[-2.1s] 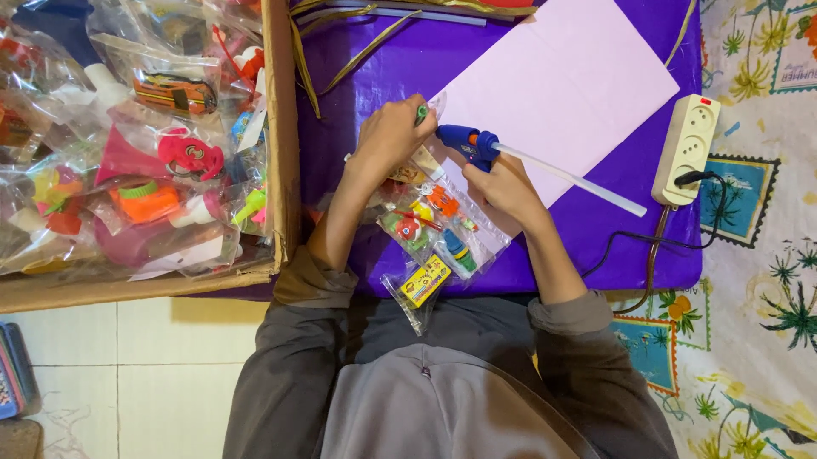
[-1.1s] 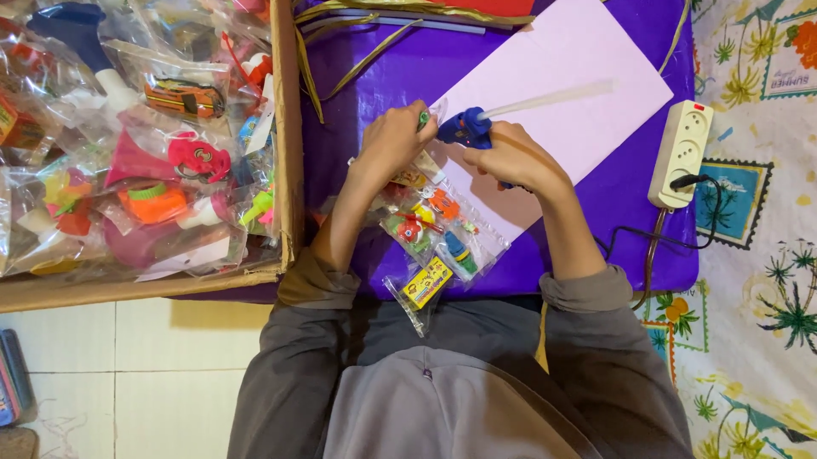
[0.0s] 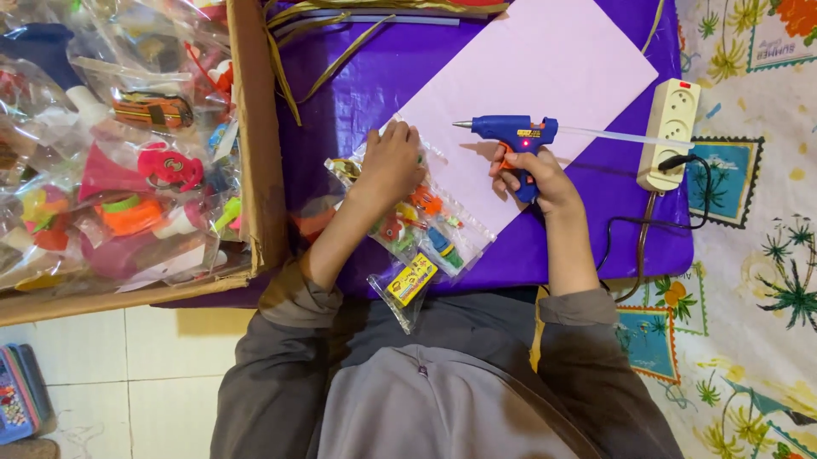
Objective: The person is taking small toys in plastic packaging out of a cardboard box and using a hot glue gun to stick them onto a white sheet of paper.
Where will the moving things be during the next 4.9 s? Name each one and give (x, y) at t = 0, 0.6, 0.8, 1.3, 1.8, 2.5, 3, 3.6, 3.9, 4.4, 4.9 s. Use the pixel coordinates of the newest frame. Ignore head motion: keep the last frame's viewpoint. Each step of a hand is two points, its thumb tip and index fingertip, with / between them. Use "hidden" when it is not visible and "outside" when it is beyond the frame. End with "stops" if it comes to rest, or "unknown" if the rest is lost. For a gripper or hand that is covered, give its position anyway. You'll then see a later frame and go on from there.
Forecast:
blue hot glue gun: (516, 135) (514, 136) (508, 148) (483, 163) (465, 151) (459, 149) (461, 148) (465, 150) (466, 149) (467, 157) (511, 160)
clear packet with yellow-green toy: (420, 154) (419, 152) (415, 136) (411, 123) (411, 121) (411, 119) (411, 118) (413, 120) (411, 120) (413, 124) (415, 138)
left hand: (419, 171)/(413, 137) (418, 168)/(411, 140) (418, 146)/(409, 136) (410, 126)/(405, 126) (409, 124)/(404, 126) (413, 123)/(405, 124) (414, 122)/(406, 124) (413, 124)/(404, 124) (413, 126)/(404, 125) (416, 131)/(406, 128) (419, 152)/(415, 134)
right hand: (501, 160)/(491, 157) (503, 147)/(485, 155) (486, 167)/(483, 160) (458, 169)/(469, 172) (456, 171)/(464, 166) (456, 168)/(462, 164) (458, 168)/(463, 163) (458, 169)/(469, 170) (456, 167)/(472, 173) (452, 174)/(472, 178) (490, 174)/(496, 183)

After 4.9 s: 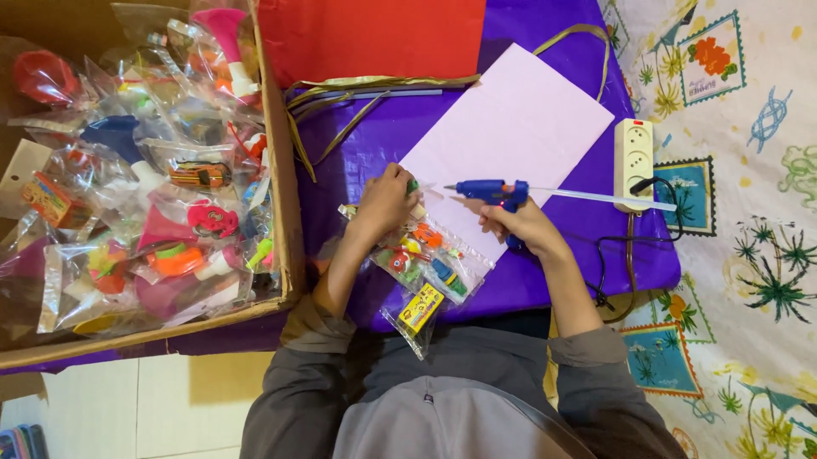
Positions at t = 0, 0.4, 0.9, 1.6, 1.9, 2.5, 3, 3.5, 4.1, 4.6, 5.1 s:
blue hot glue gun: (495, 194) (511, 191) (507, 207) (485, 212) (467, 211) (461, 209) (460, 210) (464, 211) (465, 208) (446, 193) (503, 197)
clear packet with yellow-green toy: (412, 186) (420, 196) (412, 202) (416, 198) (417, 195) (418, 195) (419, 195) (420, 195) (420, 196) (420, 201) (425, 210)
left hand: (417, 198)/(412, 183) (423, 210)/(414, 187) (427, 227)/(413, 194) (416, 195)/(411, 194) (415, 193)/(410, 194) (415, 194)/(410, 194) (416, 193)/(411, 194) (416, 193)/(411, 194) (417, 193)/(412, 194) (416, 193)/(412, 193) (417, 213)/(419, 202)
right hand: (479, 207)/(485, 215) (491, 202)/(489, 207) (494, 222)/(490, 226) (463, 225)/(473, 231) (444, 212)/(457, 220) (455, 225)/(465, 224) (456, 224)/(467, 227) (458, 226)/(470, 231) (458, 221)/(474, 228) (439, 210)/(463, 209) (491, 219)/(499, 230)

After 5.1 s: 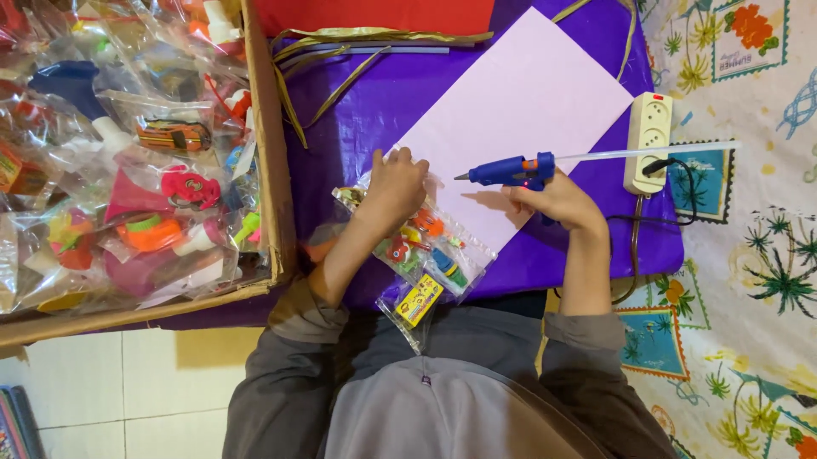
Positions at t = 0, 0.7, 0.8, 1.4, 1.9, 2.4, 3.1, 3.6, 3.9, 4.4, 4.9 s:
blue hot glue gun: (516, 173) (526, 159) (525, 159) (523, 162) (523, 164) (523, 164) (504, 184) (481, 186) stops
clear packet with yellow-green toy: (426, 182) (423, 185) (423, 185) (392, 174) (391, 174) (390, 173) (383, 169) stops
left hand: (418, 185)/(420, 173) (415, 185)/(423, 175) (415, 183)/(422, 174) (425, 193)/(427, 184) (425, 192)/(429, 183) (430, 183)/(429, 180) (426, 172)/(423, 172) stops
right hand: (501, 197)/(508, 209) (507, 171)/(504, 179) (505, 171)/(503, 180) (506, 174)/(505, 183) (502, 178)/(500, 189) (503, 178)/(502, 187) (482, 200)/(490, 208) (457, 195)/(468, 199) (465, 195)/(471, 195) (473, 200)/(480, 201) (478, 203)/(489, 203)

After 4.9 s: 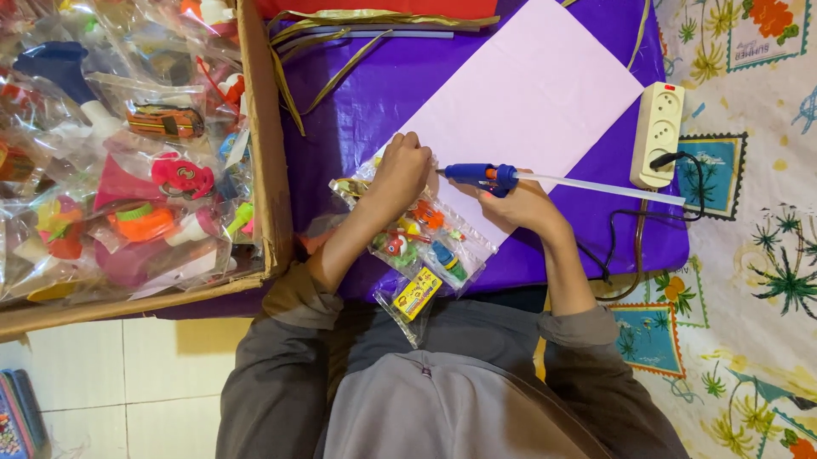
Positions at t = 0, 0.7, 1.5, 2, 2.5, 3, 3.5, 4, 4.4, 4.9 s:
blue hot glue gun: (485, 177) (465, 165) (542, 141) (544, 147) (538, 154) (505, 186) (488, 188) stops
left hand: (426, 162)/(424, 162) (425, 171)/(424, 168) (426, 177)/(429, 169) (429, 186)/(431, 176) (427, 181)/(432, 177) (427, 172)/(430, 170) stops
right hand: (478, 195)/(490, 195) (461, 183)/(488, 186) (523, 159)/(527, 165) (521, 164)/(517, 169) (512, 168)/(510, 174) (485, 201)/(493, 216) (469, 196)/(484, 208) (475, 204)/(486, 209) stops

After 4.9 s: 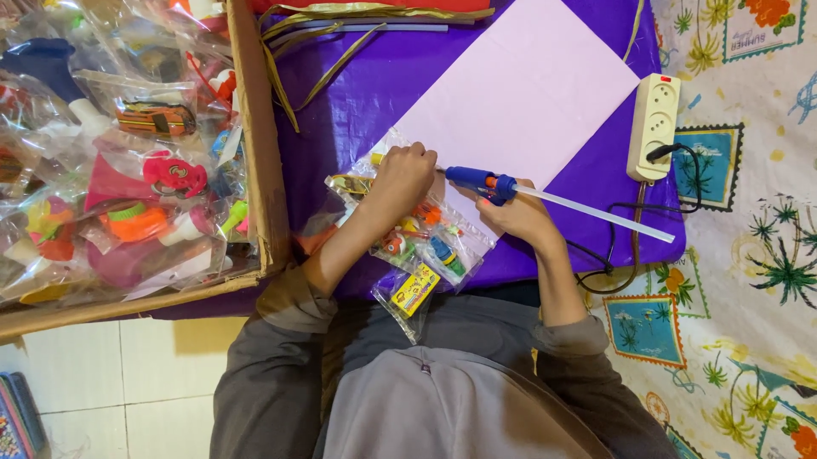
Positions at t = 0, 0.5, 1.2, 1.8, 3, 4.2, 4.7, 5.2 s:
blue hot glue gun: (485, 185) (483, 176) (501, 149) (513, 177) (536, 179) stops
clear packet with yellow-green toy: (383, 157) (383, 157) (384, 155) (387, 154) (389, 150) (381, 152) (417, 167) (415, 165)
left hand: (425, 170)/(427, 165) (426, 171)/(430, 167) (425, 177)/(430, 169) (429, 181)/(432, 173) (424, 179)/(426, 163) (433, 163)/(406, 151) (417, 144)/(401, 145) (418, 155)/(404, 149)
right hand: (476, 200)/(488, 204) (474, 197)/(489, 195) (494, 174)/(506, 167) (517, 202)/(517, 171) (475, 192)/(451, 171) (454, 184)/(440, 174) (457, 182)/(444, 178) (454, 173)/(426, 158)

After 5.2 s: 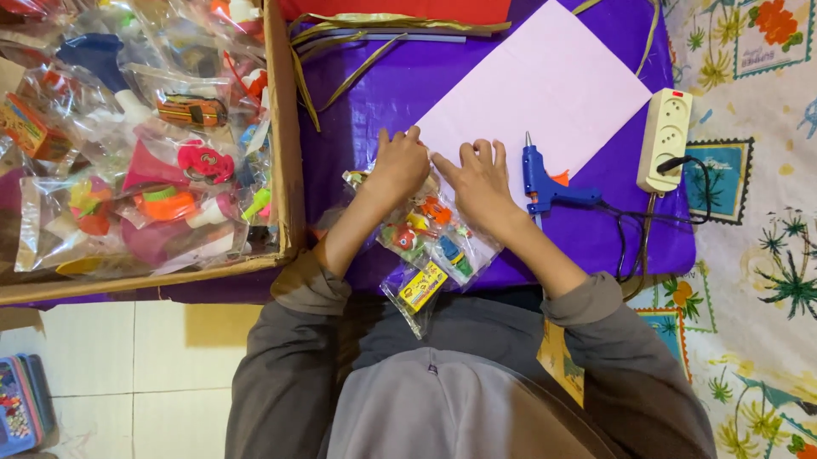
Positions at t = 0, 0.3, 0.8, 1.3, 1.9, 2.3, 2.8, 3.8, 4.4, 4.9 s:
right hand: (463, 176)/(436, 160) (454, 170)/(431, 158) (477, 192)/(449, 174) (476, 195)/(446, 171) (469, 184)/(433, 155) (478, 205)/(448, 173) (480, 206)/(453, 180) (480, 209)/(438, 158) (480, 209)/(443, 169) (477, 212)/(459, 187)

